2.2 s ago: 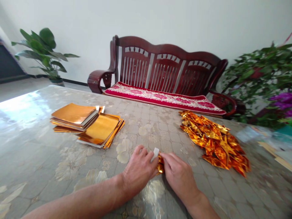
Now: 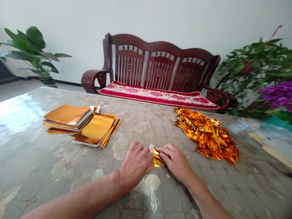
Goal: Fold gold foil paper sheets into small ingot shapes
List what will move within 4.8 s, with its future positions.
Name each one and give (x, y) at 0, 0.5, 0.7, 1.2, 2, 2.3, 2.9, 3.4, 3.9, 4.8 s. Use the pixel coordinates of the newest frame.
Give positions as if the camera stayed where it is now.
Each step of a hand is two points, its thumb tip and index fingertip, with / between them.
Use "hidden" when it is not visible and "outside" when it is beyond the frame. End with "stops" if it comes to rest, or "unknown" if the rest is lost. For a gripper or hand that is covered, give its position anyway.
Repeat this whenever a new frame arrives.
folded gold foil paper: (156, 158) (155, 157) (155, 157) (154, 157) (149, 158) (148, 159) (149, 161) (149, 162) (147, 163) (147, 163)
left hand: (152, 162)/(151, 158) (153, 168)/(155, 166) (150, 173)/(154, 172) (149, 175)/(154, 171) (144, 175)/(151, 167) (141, 174)/(145, 172) (144, 166)/(150, 163) (144, 171)/(147, 174) (139, 163)/(144, 154) (136, 163)/(146, 165)
right hand: (161, 152)/(155, 149) (159, 155)/(156, 151) (159, 155)/(155, 153) (158, 155)/(153, 155) (154, 160)/(151, 158) (155, 161)/(150, 158) (153, 163)/(147, 162) (154, 163)/(148, 163) (154, 164)/(147, 163) (155, 168)/(143, 165)

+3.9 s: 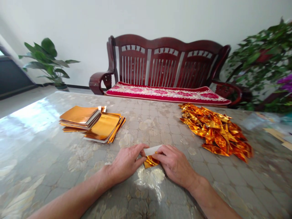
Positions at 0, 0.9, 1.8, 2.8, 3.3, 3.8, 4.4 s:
left hand: (144, 157)/(148, 149) (141, 158)/(150, 160) (145, 163)/(146, 163) (149, 155)/(145, 158) (145, 155)/(145, 157) (144, 155)/(144, 156) (141, 151)/(140, 155)
right hand: (158, 158)/(151, 158) (159, 162)/(147, 160) (153, 167)/(150, 161) (152, 158)/(155, 160) (154, 154)/(156, 160) (153, 153)/(155, 158) (155, 154)/(156, 159)

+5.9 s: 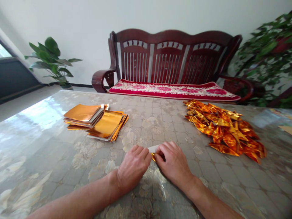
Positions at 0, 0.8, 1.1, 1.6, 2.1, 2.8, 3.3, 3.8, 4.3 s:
left hand: (147, 160)/(147, 162) (150, 167)/(155, 163) (149, 168)/(156, 162) (153, 169)/(158, 162) (162, 188)/(164, 159) (152, 167)/(158, 163) (155, 172)/(161, 159) (152, 161)/(152, 161) (152, 150)/(151, 150)
right hand: (158, 153)/(159, 156) (163, 149)/(160, 151) (163, 151)/(160, 152) (163, 152)/(160, 148) (163, 152)/(161, 147) (162, 155)/(161, 147) (160, 155)/(163, 149) (162, 151)/(162, 150) (163, 150)/(162, 152)

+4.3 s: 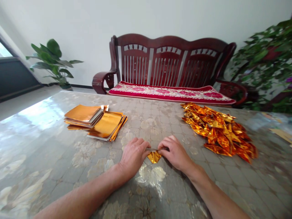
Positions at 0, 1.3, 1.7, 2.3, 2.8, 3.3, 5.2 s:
folded gold foil paper: (154, 156) (153, 157) (154, 159) (157, 146) (160, 143) (159, 145) (149, 151)
left hand: (149, 150)/(149, 150) (148, 154)/(147, 151) (147, 155)/(144, 156) (151, 144)/(151, 146) (156, 142)/(157, 141) (156, 143)/(157, 145) (161, 152)/(159, 151)
right hand: (160, 150)/(159, 152) (161, 154)/(162, 154) (163, 155)/(161, 154) (166, 145)/(163, 150) (170, 144)/(167, 146) (168, 145)/(166, 148) (158, 148)/(156, 151)

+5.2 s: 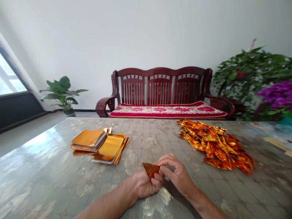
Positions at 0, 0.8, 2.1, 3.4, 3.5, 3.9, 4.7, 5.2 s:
folded gold foil paper: (151, 170) (160, 166) (160, 169) (162, 163) (163, 161) (164, 163) (159, 161) (158, 162)
left hand: (162, 170)/(160, 170) (159, 162)/(159, 167) (164, 161)/(160, 167) (156, 156)/(160, 155) (157, 157)/(161, 155) (162, 167)/(163, 163) (150, 156)/(148, 157) (149, 159)/(151, 160)
right hand: (159, 166)/(158, 169) (164, 162)/(164, 158) (164, 159)/(161, 160) (168, 153)/(168, 158) (169, 152)/(169, 158) (168, 154)/(168, 159) (165, 156)/(170, 160) (165, 160)/(169, 161)

